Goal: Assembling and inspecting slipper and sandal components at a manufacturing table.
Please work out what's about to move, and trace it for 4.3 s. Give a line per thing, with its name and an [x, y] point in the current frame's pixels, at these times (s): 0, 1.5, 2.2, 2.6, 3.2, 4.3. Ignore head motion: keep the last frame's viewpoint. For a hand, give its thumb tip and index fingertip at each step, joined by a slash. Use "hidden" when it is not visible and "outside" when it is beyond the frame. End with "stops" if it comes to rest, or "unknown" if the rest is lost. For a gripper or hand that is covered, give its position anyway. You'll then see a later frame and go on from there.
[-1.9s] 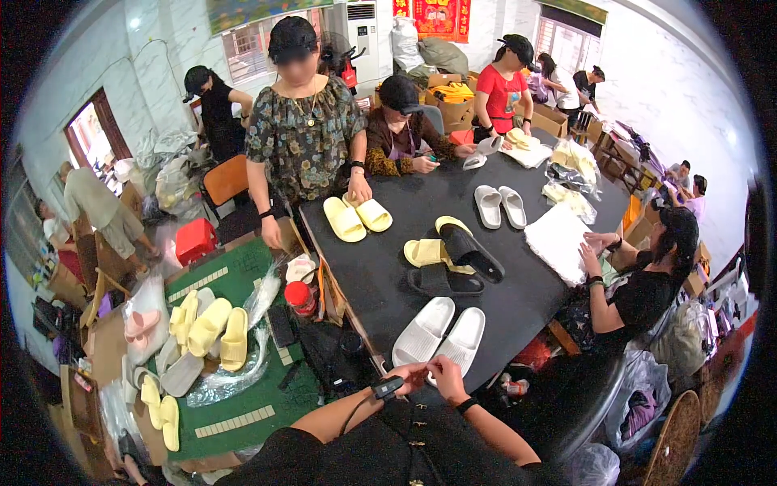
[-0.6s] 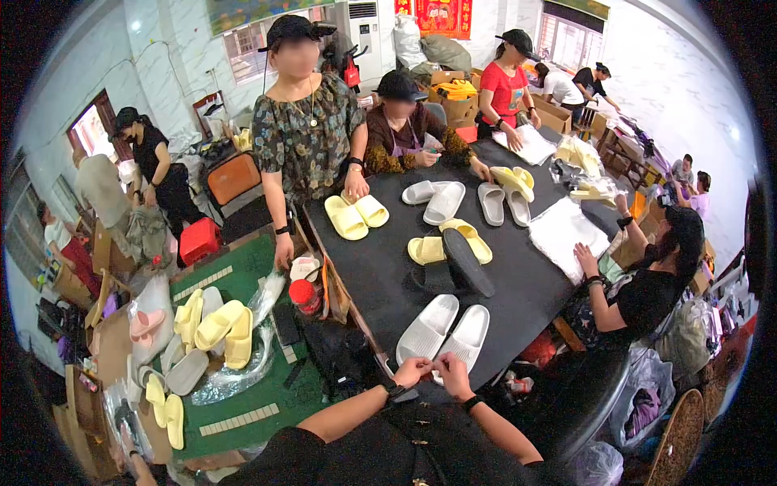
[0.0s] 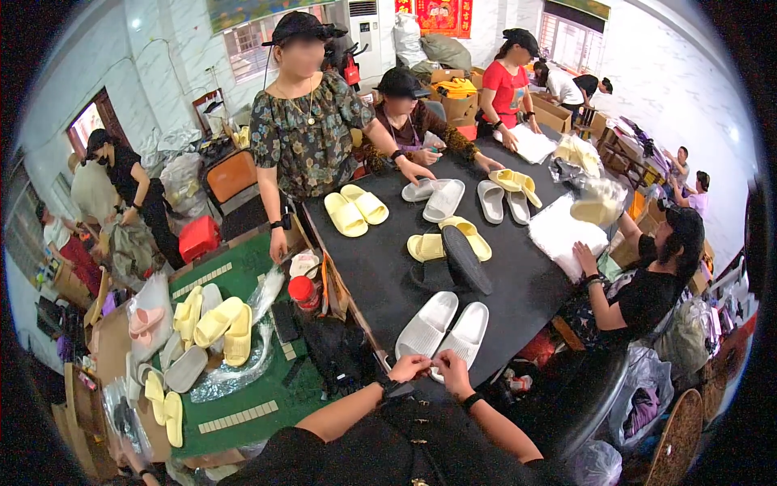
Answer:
pair of white slippers: [443, 333] [442, 332] [446, 339] [477, 344] [211, 359] [162, 387]
left hand: [428, 360]/[432, 364] [431, 355]/[431, 362] [445, 353]/[454, 339] [472, 333]/[468, 329] [210, 371]/[206, 365] [269, 375]/[268, 368]
right hand: [437, 360]/[439, 361] [437, 361]/[435, 347] [586, 390]/[577, 392] [548, 407]/[539, 410] [502, 327]/[496, 327] [506, 283]/[501, 278]

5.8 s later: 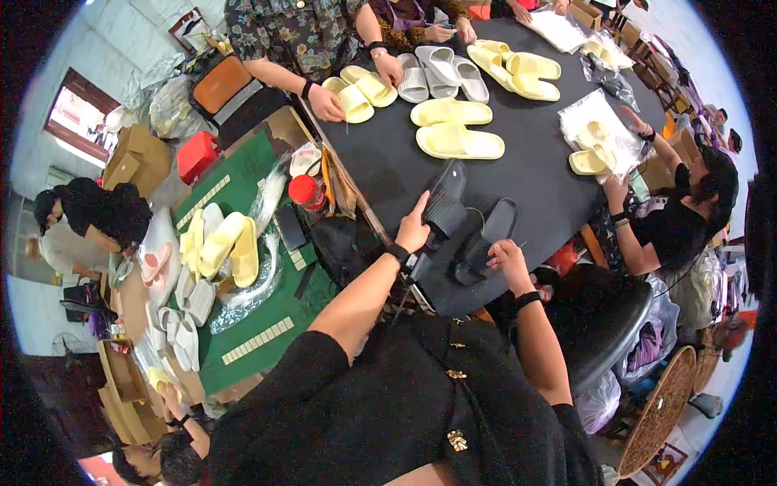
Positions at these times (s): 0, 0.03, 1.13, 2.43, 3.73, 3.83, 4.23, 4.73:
pair of black slippers: [467, 225] [468, 225] [475, 244] stops
left hand: [426, 227]/[427, 191] [426, 231]/[426, 194] [471, 222]/[473, 205] [441, 212]/[446, 202] [408, 274]/[412, 268] [409, 274]/[412, 268] [413, 269]/[415, 263] [440, 260]/[436, 256]
right hand: [494, 246]/[491, 254] [495, 245]/[491, 254] [520, 204]/[512, 215] [540, 189]/[533, 192] [521, 204]/[519, 210] [520, 206]/[518, 212] [505, 219]/[505, 225] [493, 231]/[495, 238]

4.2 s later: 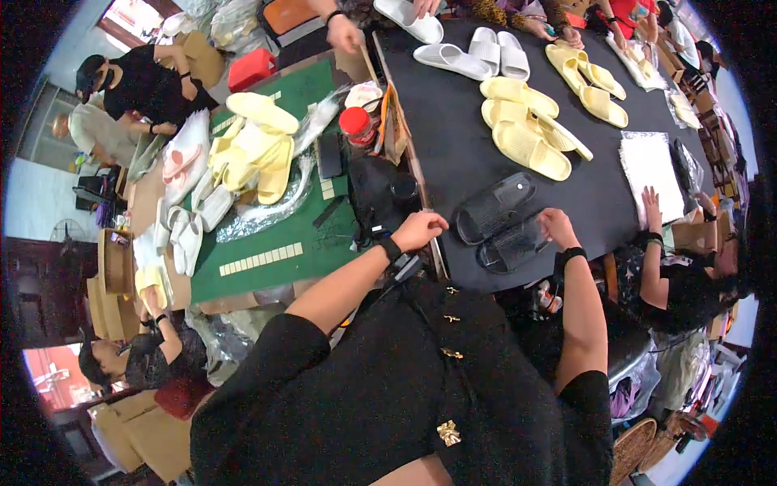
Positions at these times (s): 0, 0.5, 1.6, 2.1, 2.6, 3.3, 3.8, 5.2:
left hand: [441, 231]/[445, 226] [469, 233]/[466, 228] [472, 260]/[474, 258] [470, 261]/[471, 262] [466, 256]/[466, 261] [472, 243]/[471, 248] [471, 234]/[474, 240] [474, 237]/[475, 243]
right hand: [542, 216]/[540, 221] [527, 222]/[527, 230] [522, 234]/[518, 235] [520, 230]/[517, 233] [530, 223]/[530, 223] [481, 249]/[480, 245] stops

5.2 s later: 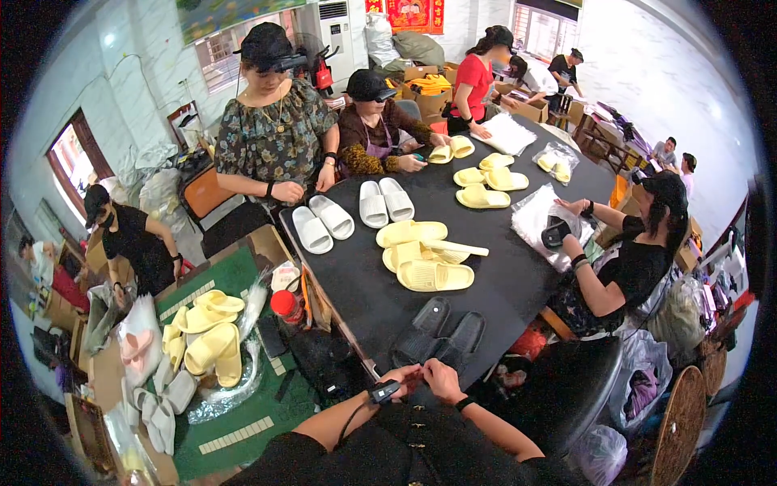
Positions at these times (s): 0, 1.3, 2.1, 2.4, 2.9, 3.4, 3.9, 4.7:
left hand: [417, 365]/[420, 369] [432, 357]/[439, 358] [427, 349]/[429, 355] [431, 349]/[433, 355] [432, 350]/[433, 357] [440, 347]/[443, 346] [420, 361]/[424, 352] [413, 366]/[418, 374]
right hand: [425, 370]/[428, 368] [430, 361]/[434, 361] [428, 357]/[431, 357] [431, 358]/[433, 356] [429, 356]/[434, 356] [432, 353]/[436, 351] [424, 358]/[431, 357] [419, 365]/[422, 364]

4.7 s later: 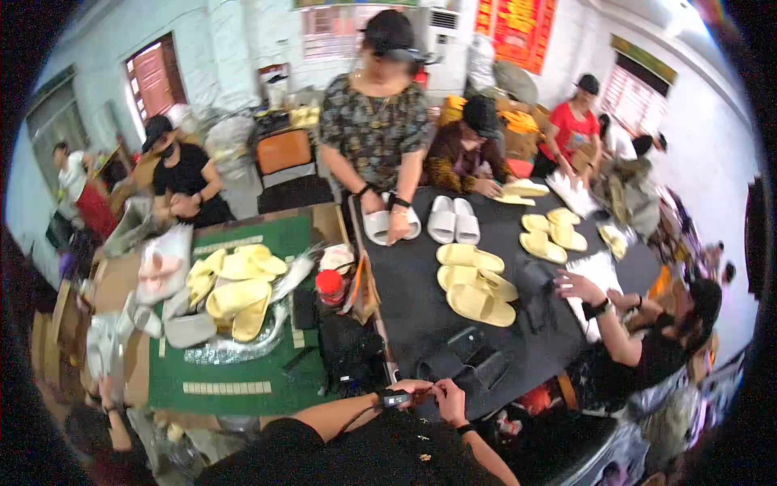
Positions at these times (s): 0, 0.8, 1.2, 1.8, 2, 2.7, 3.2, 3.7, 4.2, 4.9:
pair of black slippers: [467, 367] [469, 368] [475, 361] [472, 369] [473, 374] [294, 362] [177, 385] [161, 376] stops
pair of black slippers: [537, 295] [537, 295] [537, 295] [537, 295] [537, 295] [537, 295] [537, 295] [537, 295] [489, 289] [505, 303]
left hand: [431, 385]/[432, 394] [434, 381]/[435, 386] [443, 407]/[438, 407] [462, 388]/[474, 376] [468, 394]/[474, 380] [294, 364]/[290, 364] [182, 389]/[162, 388] [318, 399]/[321, 395] [324, 399]/[325, 395] [342, 424]/[343, 417]
right hand: [438, 386]/[440, 385] [445, 389]/[448, 388] [446, 388]/[446, 375] [561, 450]/[553, 452] [546, 459]/[536, 461] [492, 371]/[489, 377] [476, 377]/[479, 378] [499, 377]/[499, 384] [536, 313]/[532, 314] [500, 302]/[495, 302]

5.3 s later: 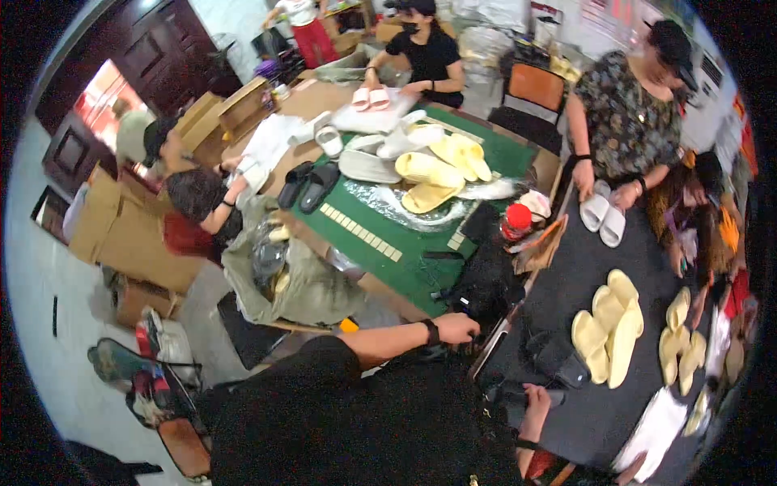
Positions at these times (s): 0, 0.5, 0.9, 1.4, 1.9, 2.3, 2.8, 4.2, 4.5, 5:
pair of black slippers: [544, 371] [539, 386] [537, 384] [534, 398] [600, 308] [385, 252] [330, 171] [357, 195] stops
pair of yellow slippers: [607, 345] [607, 345] [607, 345] [607, 345] [607, 345] [607, 345] [607, 345] [633, 348] [633, 372] [548, 381]
left hand: [473, 338]/[479, 334] [540, 376]/[557, 376] [516, 390]/[541, 397] [521, 399]/[522, 396] [577, 334]/[587, 312] [400, 256]/[387, 250] [348, 199]/[333, 172] [406, 262]/[409, 260] [479, 274]/[484, 272] [507, 320]/[516, 317]
right hand: [537, 387]/[530, 392] [583, 475]/[582, 471] outside [519, 484]/[513, 482] [537, 445]/[528, 446] [528, 404]/[524, 409] [525, 409]/[519, 417] [658, 366]/[658, 358] [657, 405]/[651, 403] [572, 375]/[565, 377]

